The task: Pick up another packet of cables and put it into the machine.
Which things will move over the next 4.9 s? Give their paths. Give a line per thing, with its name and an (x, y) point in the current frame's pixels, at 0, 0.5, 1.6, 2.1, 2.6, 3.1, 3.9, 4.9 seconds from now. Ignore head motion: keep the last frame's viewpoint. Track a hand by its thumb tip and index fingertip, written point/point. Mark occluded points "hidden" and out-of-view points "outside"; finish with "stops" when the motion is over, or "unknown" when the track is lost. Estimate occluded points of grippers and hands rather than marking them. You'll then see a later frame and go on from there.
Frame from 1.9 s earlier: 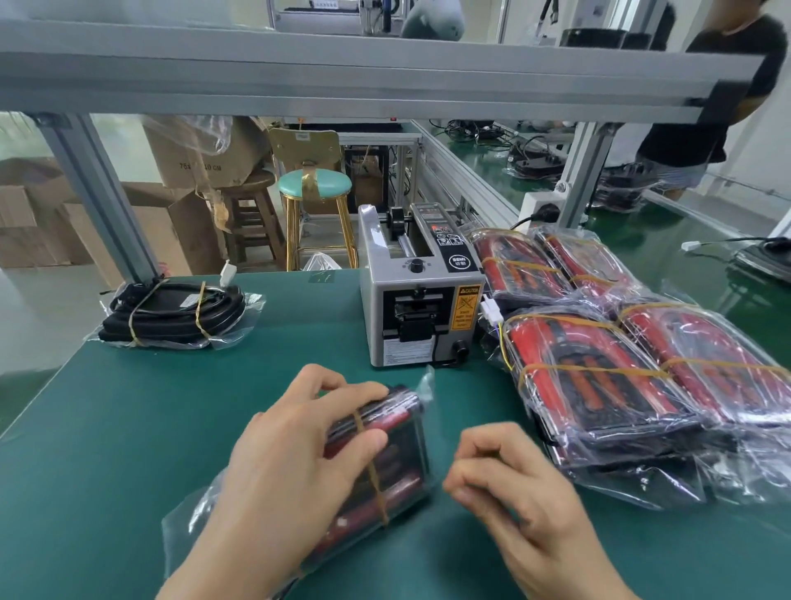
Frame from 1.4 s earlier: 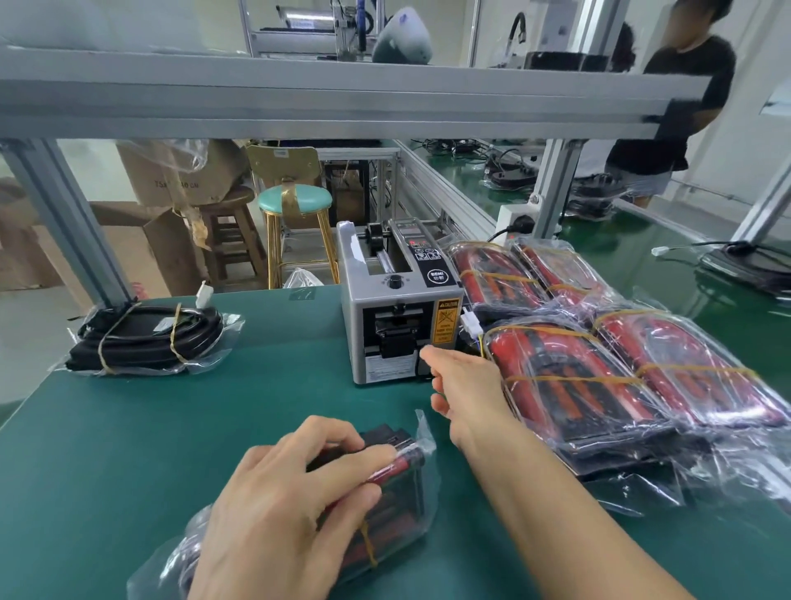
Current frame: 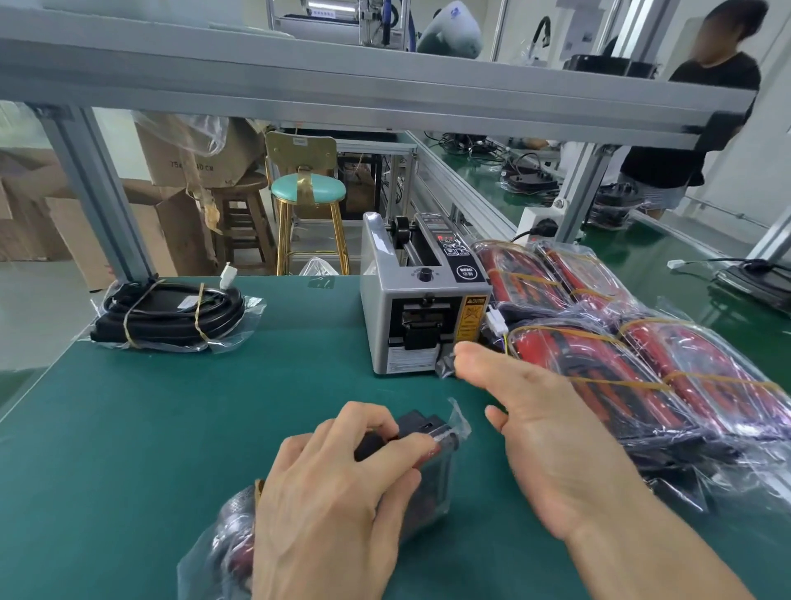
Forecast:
bagged red and black unit with cable and rubber bands: (340, 501) (355, 509) (363, 510) (365, 512) (355, 481) (334, 497) (359, 488) (359, 491)
small piece of clear tape: (445, 362) (444, 437) hidden hidden hidden hidden hidden hidden
left hand: (418, 473)/(440, 452) (437, 482)/(436, 471) (447, 501)/(454, 466) (450, 516)/(459, 462) (293, 511)/(275, 414) (322, 446)/(321, 447) (381, 480)/(373, 387) (393, 500)/(357, 465)
right hand: (436, 375)/(432, 364) (444, 425)/(457, 456) (454, 434)/(470, 414) (467, 451)/(454, 439) (413, 519)/(410, 418) (396, 486)/(380, 409) (455, 476)/(450, 490) (398, 459)/(387, 431)

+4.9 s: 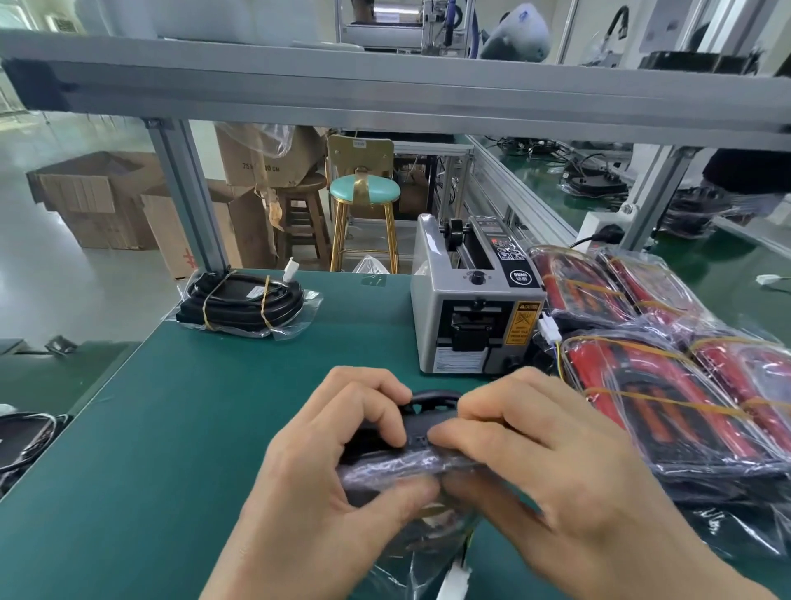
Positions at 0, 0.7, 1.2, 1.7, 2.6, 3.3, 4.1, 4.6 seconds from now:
bagged red and black unit with cable and rubber bands: (405, 476) (416, 441) (416, 442) (408, 447) (440, 456) (447, 456) (460, 472) (368, 461)
left hand: (438, 488)/(406, 451) (453, 469)/(418, 421) (418, 468)/(397, 411) (416, 472)/(394, 414) (483, 465)/(443, 442) (497, 467)/(457, 438) (506, 489)/(501, 443) (251, 504)/(274, 431)
right hand: (443, 451)/(434, 425) (442, 466)/(418, 447) (489, 325)/(490, 325) (479, 317)/(486, 319) (476, 419)/(467, 438) (467, 431)/(468, 452) (493, 421)/(498, 378) (405, 496)/(396, 410)

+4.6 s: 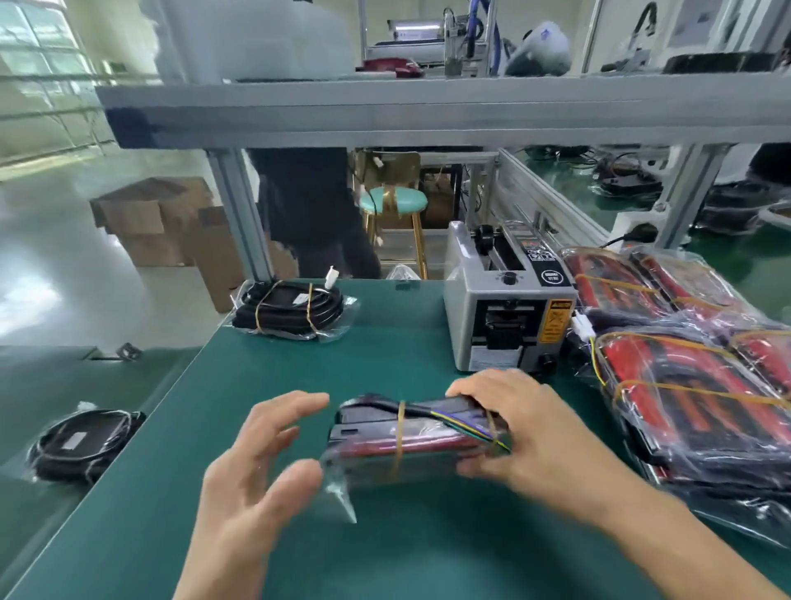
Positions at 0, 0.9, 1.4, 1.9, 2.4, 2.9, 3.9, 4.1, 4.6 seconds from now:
bagged red and black unit with cable and rubber bands: (414, 443) (436, 435) (436, 436) (430, 436) (432, 432) (400, 451) (410, 460) stops
left hand: (321, 467)/(336, 409) (404, 456)/(388, 390) (407, 459)/(388, 396) (411, 469)/(390, 404) (426, 481)/(392, 417) (438, 467)/(389, 430) (448, 472)/(392, 451) stops
right hand: (448, 474)/(438, 398) (476, 395)/(465, 351) (522, 320)/(523, 318) (512, 315)/(519, 320) (536, 316)/(549, 322) (402, 440)/(392, 447) (400, 458)/(401, 469) (396, 453)/(397, 466) (386, 448)/(389, 463)

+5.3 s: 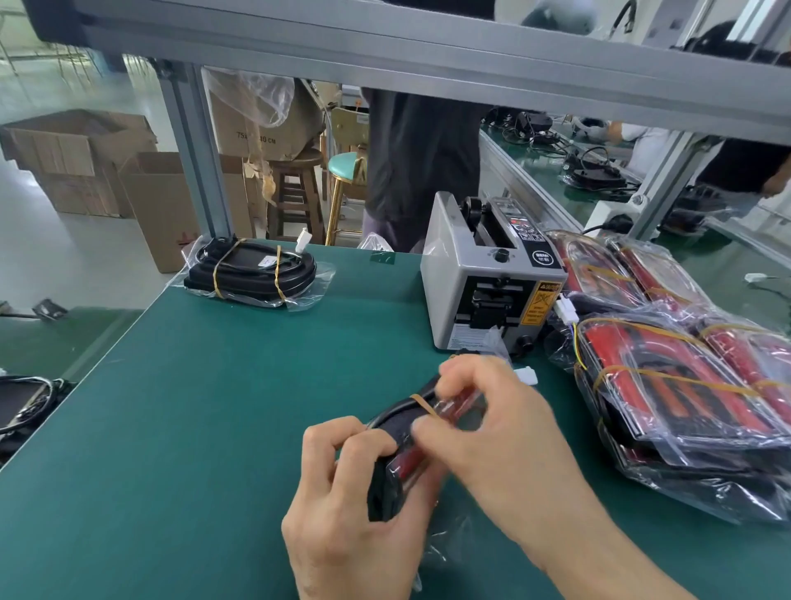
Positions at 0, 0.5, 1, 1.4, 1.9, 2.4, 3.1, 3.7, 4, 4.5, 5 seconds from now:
bagged red and black unit with cable and rubber bands: (420, 439) (436, 444) (461, 446) (462, 446) (497, 471) (505, 475) (504, 481) (519, 456) (502, 455) (493, 462) (475, 445)
left hand: (445, 447)/(409, 441) (433, 459)/(406, 414) (422, 445)/(434, 420) (443, 457)/(426, 400) (530, 493)/(507, 425) (534, 515)/(518, 462) (538, 527)/(519, 456) (495, 481)/(510, 445) (495, 488)/(511, 448) (487, 492)/(499, 478) (490, 503)/(503, 470)
right hand: (415, 424)/(425, 408) (427, 417)/(433, 375) (483, 474)/(478, 395) (507, 465)/(514, 391) (535, 469)/(537, 455) (539, 480)/(526, 479) (529, 425)/(530, 436) (516, 336)/(511, 334) (510, 293)/(508, 292) (494, 295)/(503, 300) (536, 291)/(524, 284)

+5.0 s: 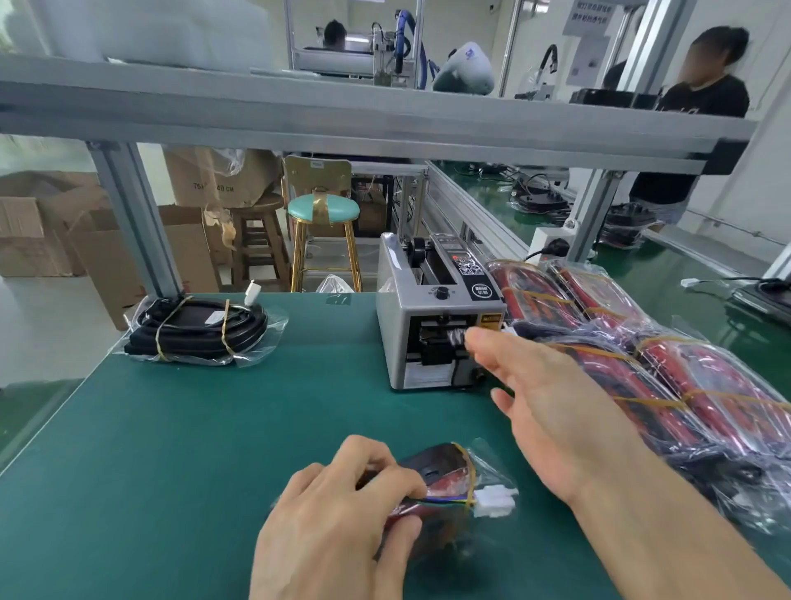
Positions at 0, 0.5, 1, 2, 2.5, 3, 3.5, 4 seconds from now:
bagged red and black unit with cable and rubber bands: (414, 501) (424, 515) (426, 518) (427, 511) (426, 512) (429, 511) (409, 516) (401, 519)
small piece of clear tape: (456, 336) (442, 486) (442, 492) (444, 487) (441, 492) hidden hidden hidden
left hand: (432, 563)/(441, 526) outside/(440, 532) outside/(444, 513) (440, 575)/(441, 515) outside/(456, 528) (442, 567)/(452, 525) (409, 561)/(442, 485) outside/(323, 521)
right hand: (451, 339)/(444, 331) (442, 481)/(439, 504) (443, 494)/(440, 508) (445, 489)/(443, 504) (438, 494)/(435, 508) (465, 469)/(477, 448) (453, 566)/(454, 473) (398, 593)/(407, 461)

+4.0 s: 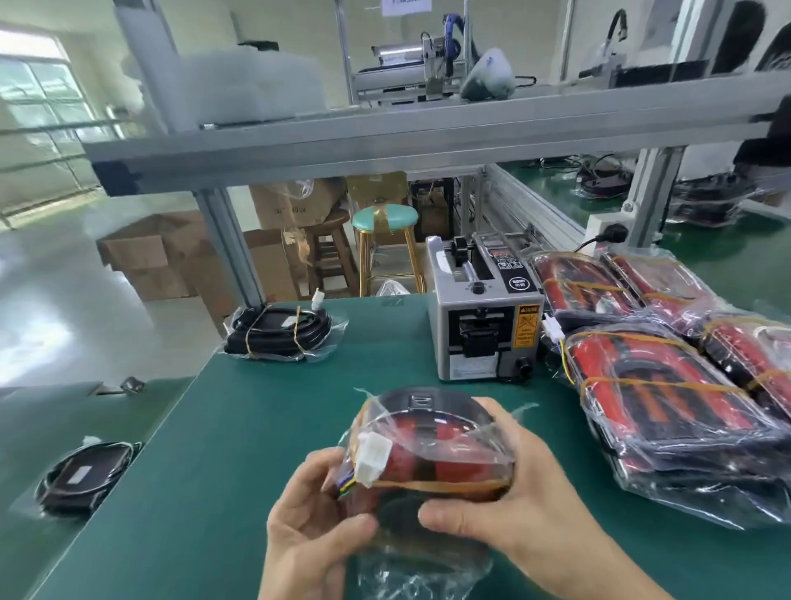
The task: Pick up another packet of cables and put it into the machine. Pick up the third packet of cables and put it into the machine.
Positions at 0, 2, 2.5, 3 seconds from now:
bagged red and black unit with cable and rubber bands: (426, 476) (252, 354) (278, 355) (330, 357)
left hand: (395, 578)/(361, 471) (230, 406)/(255, 346) unknown

